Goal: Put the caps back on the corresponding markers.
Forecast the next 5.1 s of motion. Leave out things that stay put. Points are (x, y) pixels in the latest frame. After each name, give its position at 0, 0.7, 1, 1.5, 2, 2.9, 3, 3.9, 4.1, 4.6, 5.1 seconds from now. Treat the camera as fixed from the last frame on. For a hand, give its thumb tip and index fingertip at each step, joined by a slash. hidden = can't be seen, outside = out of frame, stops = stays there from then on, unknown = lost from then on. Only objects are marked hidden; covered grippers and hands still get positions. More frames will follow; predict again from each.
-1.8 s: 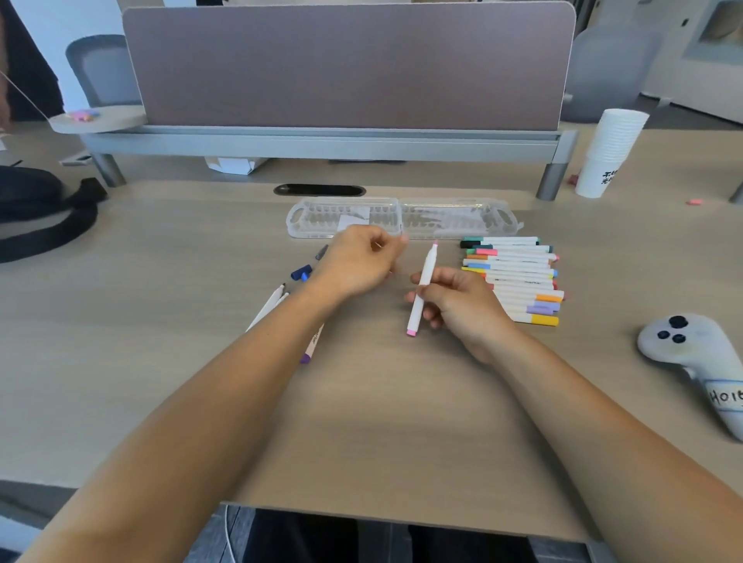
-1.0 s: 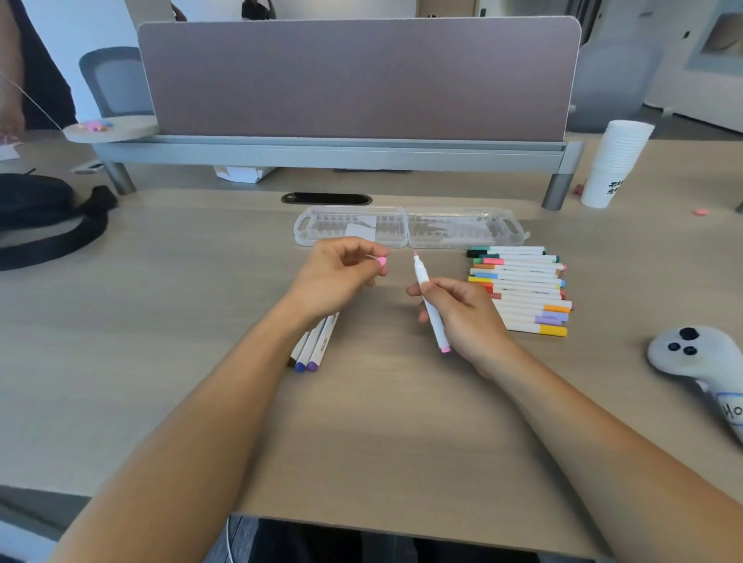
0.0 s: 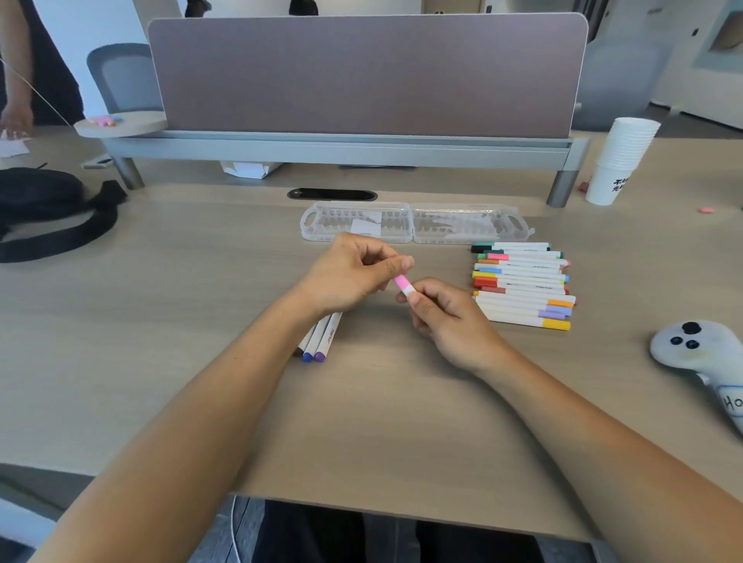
white marker with pink end: (413, 297) (454, 321) (443, 328) (459, 318) (457, 316) (457, 322) (453, 324) (456, 321) (449, 315) (454, 319) (455, 319)
pink marker cap: (402, 282) (462, 271) (454, 274) (468, 267) (464, 264) (456, 267) (450, 270) (452, 272) (451, 266) (471, 272) (474, 272)
white marker with purple end: (329, 333) (358, 320) (425, 304) (443, 291) (445, 290) (442, 302) (436, 306) (439, 317) (430, 302) (447, 308) (446, 316)
purple marker cap: hidden (350, 255) (350, 255) hidden hidden (390, 245) (392, 247) (420, 268) (425, 250) (460, 259) (464, 265)
white marker with royal blue end: (317, 333) (317, 333) (317, 333) (317, 333) (317, 333) (317, 333) (317, 333) (317, 333) (317, 333) (322, 327) (406, 291)
left hand: (409, 257)/(403, 277) (369, 310)/(347, 306) (424, 294)/(408, 315) (345, 254)/(350, 252) (341, 247)/(354, 242) (388, 233)/(389, 229) (385, 236)/(390, 233) (417, 257)/(421, 256) (385, 264)/(385, 241) (325, 315)/(312, 310) (403, 298)/(396, 310)
right hand: (407, 291)/(400, 305) (426, 273)/(428, 315) (422, 277)/(405, 297) (437, 266)/(421, 285) (436, 263)/(421, 283) (424, 274)/(413, 298) (417, 276)/(409, 303) (421, 277)/(415, 307) (416, 282)/(411, 289) (422, 281)/(443, 293) (435, 261)/(414, 263)

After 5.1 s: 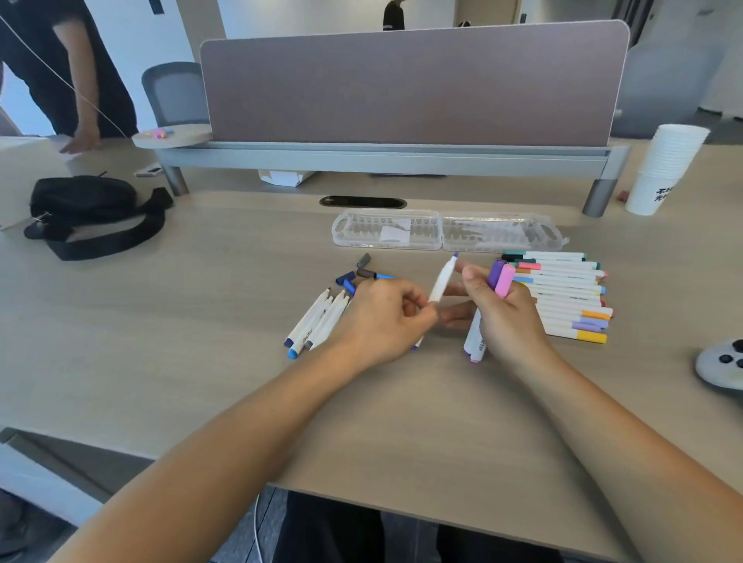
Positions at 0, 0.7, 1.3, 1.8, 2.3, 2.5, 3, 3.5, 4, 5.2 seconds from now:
pink marker cap: (505, 280) (494, 285) (495, 284) (497, 282) (481, 291) (482, 291) (468, 288) (485, 282) (496, 278) (505, 277)
purple marker cap: (496, 273) (489, 272) (490, 271) (489, 270) (470, 281) (471, 280) (462, 270) (487, 265) (489, 269) (504, 260)
white marker with royal blue end: (435, 297) (456, 308) (459, 308) (470, 308) (457, 315) (459, 319) (449, 301) (461, 319) (463, 326) (477, 313)
royal blue marker cap: (349, 287) (360, 272) (369, 260) (425, 263) (427, 274) (434, 283) (435, 273) (475, 273) (483, 271) (496, 264)
white marker with dark brown end: (331, 319) (331, 319) (331, 319) (331, 319) (331, 319) (331, 319) (331, 319) (347, 323) (418, 298) (471, 282)
left hand: (432, 304)/(425, 315) (375, 275)/(342, 284) (381, 271)/(365, 266) (415, 251)/(420, 262) (418, 252)/(426, 265) (426, 263)/(435, 274) (419, 257)/(421, 275) (349, 315)/(338, 309) (413, 291)/(405, 310) (380, 243)/(393, 242)
right hand: (465, 268)/(444, 270) (458, 278)/(447, 287) (459, 277)/(449, 286) (459, 273)/(444, 286) (438, 292)/(432, 307) (437, 294)/(439, 309) (435, 286)/(435, 299) (447, 284)/(456, 298) (452, 277)/(439, 283) (469, 265)/(456, 271)

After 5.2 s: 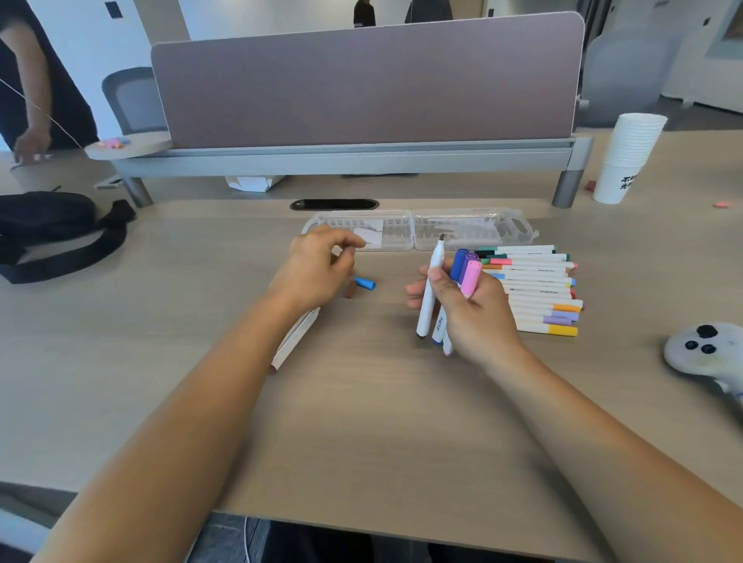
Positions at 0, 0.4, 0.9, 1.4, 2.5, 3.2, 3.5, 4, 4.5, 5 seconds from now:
white marker with pink end: (456, 318) (449, 325) (443, 331) (442, 333) (441, 328) (469, 334) (512, 360) (542, 372) (522, 356) (559, 361)
pink marker cap: (470, 277) (461, 283) (448, 293) (440, 297) (441, 292) (447, 313) (483, 350) (499, 364) (491, 350) hidden
white marker with purple end: (446, 316) hidden hidden hidden hidden hidden hidden (532, 358) (520, 345) (551, 352)
purple marker cap: (469, 260) (458, 267) (441, 278) (434, 282) (438, 272) (463, 312) (473, 327) (488, 351) (484, 341) hidden
white marker with royal blue end: (443, 316) (438, 314) hidden hidden (427, 328) (475, 337) (494, 341) (523, 346) (514, 336) (535, 341)
royal blue marker cap: (459, 265) (447, 269) (431, 280) (424, 285) (429, 278) (426, 300) (446, 318) (473, 343) (472, 332) hidden
white marker with dark brown end: (431, 287) (417, 299) (407, 314) (408, 321) (397, 325) (459, 336) (482, 340) (517, 346) hidden hidden
dark brown marker cap: hidden (373, 257) (379, 255) (388, 270) (410, 283) (440, 308) (451, 318) (468, 333) hidden hidden
white marker with light brown end: (293, 347) (293, 347) (293, 347) (293, 347) (293, 347) (293, 347) (293, 347) (293, 347) (293, 347) (298, 322)
left hand: (346, 248)/(360, 246) (367, 269)/(375, 249) (367, 247)/(378, 235) (377, 259)/(384, 237) (407, 267)/(421, 250) (449, 319)/(455, 297) (471, 352)/(481, 348) (469, 351)/(490, 293) (452, 333)/(465, 301) (308, 320)/(299, 312)
right hand: (434, 266)/(422, 274) (419, 276)/(409, 282) (406, 287)/(396, 295) (404, 295)/(398, 305) (403, 293)/(407, 315) (434, 323)/(433, 335) (487, 355)/(482, 351) (507, 370)/(514, 334) (492, 352)/(490, 335) (365, 325)/(371, 327)

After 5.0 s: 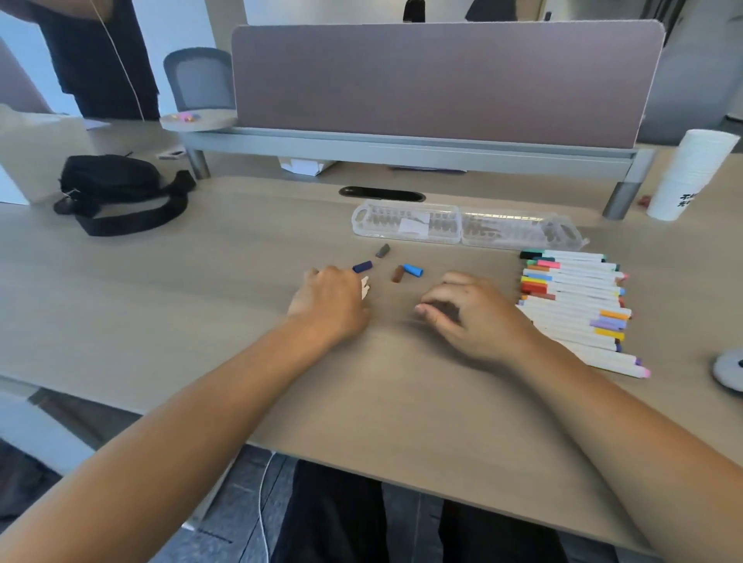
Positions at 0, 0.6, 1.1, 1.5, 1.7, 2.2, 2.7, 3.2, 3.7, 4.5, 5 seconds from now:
white marker with light brown end: (363, 293) (385, 299) (461, 297) (465, 297) (465, 293) (459, 295) (458, 299) (457, 295) (471, 289) (487, 321) (498, 316)
light brown marker cap: (398, 274) (398, 274) (395, 270) (392, 267) (406, 265) (419, 269) (418, 271) (440, 281) (457, 261) (481, 271) (497, 263)
white marker with gray end: hidden hidden hidden hidden hidden hidden hidden hidden (338, 298) (447, 300) (470, 286)
left hand: (360, 296)/(351, 288) (381, 294)/(376, 289) (433, 263)/(420, 276) (396, 269)/(403, 266) (397, 258)/(413, 267) (412, 254)/(428, 269) (413, 252)/(427, 272) (438, 266)/(450, 280) (345, 287)/(331, 286) (449, 305)/(427, 319) (372, 247)/(379, 245)
right hand: (417, 306)/(420, 310) (446, 293)/(449, 313) (454, 292)/(453, 281) (460, 290)/(455, 280) (466, 291)/(453, 296) (459, 290)/(447, 301) (455, 294)/(447, 307) (455, 287)/(453, 304) (459, 291)/(465, 291) (446, 286)/(437, 302) (472, 271)/(455, 288)

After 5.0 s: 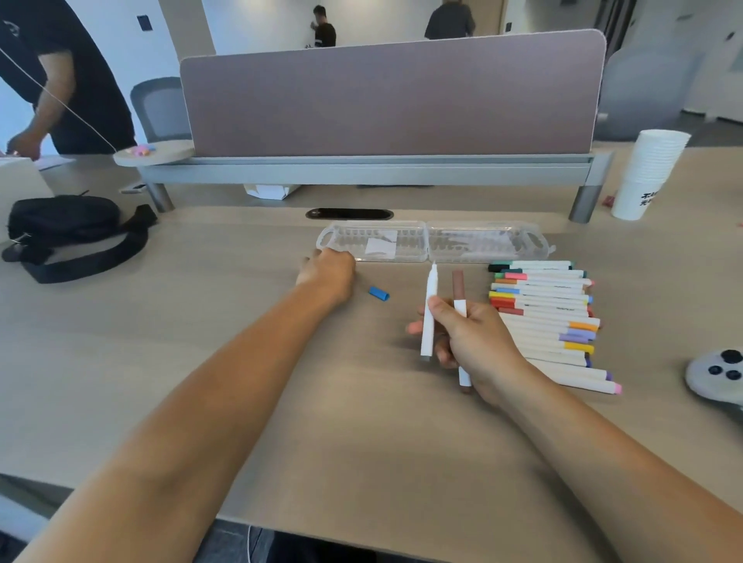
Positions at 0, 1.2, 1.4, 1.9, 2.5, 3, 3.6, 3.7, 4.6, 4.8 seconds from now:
white marker with light brown end: (462, 341) (457, 344) (453, 347) (450, 338) (449, 343) (450, 351) (442, 343) (451, 338) (461, 342) (456, 346)
light brown marker cap: (459, 284) (446, 291) (438, 297) (436, 297) (450, 291) (455, 302) (449, 294) (467, 284) (455, 284) (444, 288)
white marker with gray end: (430, 312) (424, 325) (421, 333) (426, 338) (426, 329) (444, 346) (437, 340) (448, 331) (450, 344) (445, 348)
gray marker cap: hidden (375, 278) (379, 291) (396, 299) (452, 278) (442, 299) (438, 289) (456, 280) (444, 286) (434, 290)
white marker with light blue end: hidden hidden hidden hidden (291, 328) (315, 341) (414, 329) (427, 319) (436, 332) (429, 337)
left hand: (337, 273)/(345, 270) (371, 267)/(375, 278) (379, 274)/(385, 288) (398, 280)/(404, 297) (293, 335)/(283, 331) (312, 343)/(302, 350) (419, 328)/(410, 344) (420, 318)/(419, 331) (366, 278)/(381, 283) (372, 284)/(388, 291)
right hand: (433, 295)/(418, 314) (423, 310)/(401, 325) (418, 318)/(397, 334) (411, 305)/(401, 341) (425, 315)/(420, 320) (414, 304)/(412, 337) (413, 306)/(405, 327) (430, 294)/(414, 308) (422, 306)/(403, 316) (415, 312)/(395, 325)

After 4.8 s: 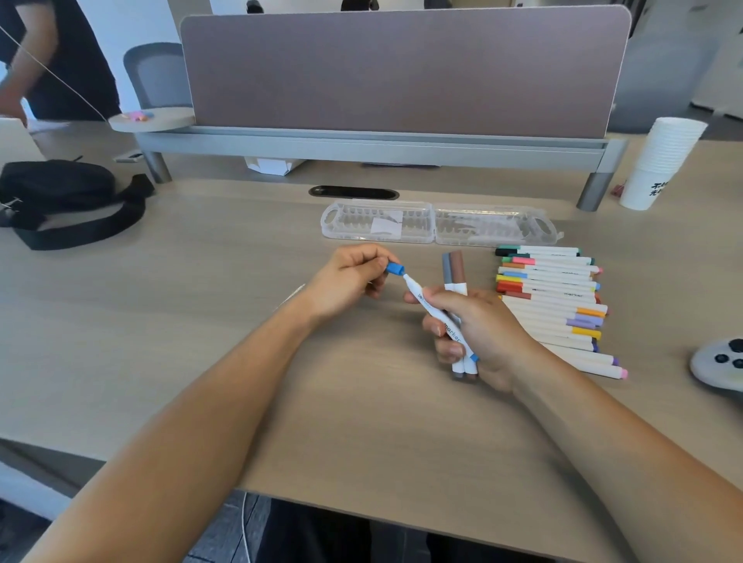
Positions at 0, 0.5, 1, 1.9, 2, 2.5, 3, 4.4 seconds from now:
white marker with light brown end: (466, 326) (465, 329) (452, 323) (451, 331) (452, 334) (456, 331) (458, 330) (448, 329)
light brown marker cap: (456, 267) (454, 272) (443, 272) (463, 282) (460, 281) (462, 278) (467, 276) (449, 285)
white marker with gray end: (454, 327) (453, 330) (441, 314) (451, 314) (452, 315) hidden hidden (440, 317)
gray marker cap: (447, 268) (444, 272) (434, 268) (461, 257) (461, 255) (463, 251) (469, 249) (438, 272)
white marker with light blue end: (440, 316) (440, 326) (432, 331) (443, 323) (442, 324) (448, 320) (450, 316) (433, 318)
light blue marker cap: (395, 268) (404, 287) (402, 286) (446, 271) (445, 271) (448, 268) (454, 261) (425, 271)
white marker with navy end: (291, 296) (291, 296) (320, 297) (360, 299) (384, 302) (426, 306) (430, 299) (411, 324)
navy marker cap: hidden hidden hidden hidden hidden hidden (343, 276) (407, 269)
left hand: (380, 261)/(397, 269) (401, 274)/(401, 280) (401, 266)/(411, 280) (359, 295)/(364, 283) (384, 298)/(387, 286) (374, 296)/(365, 281) (335, 275)/(350, 271) (407, 273)/(411, 253)
right hand: (425, 291)/(404, 304) (415, 294)/(404, 310) (408, 292)/(398, 312) (416, 279)/(421, 294) (409, 287)/(419, 293) (425, 280)/(423, 289) (434, 276)/(430, 281) (412, 298)/(404, 292)

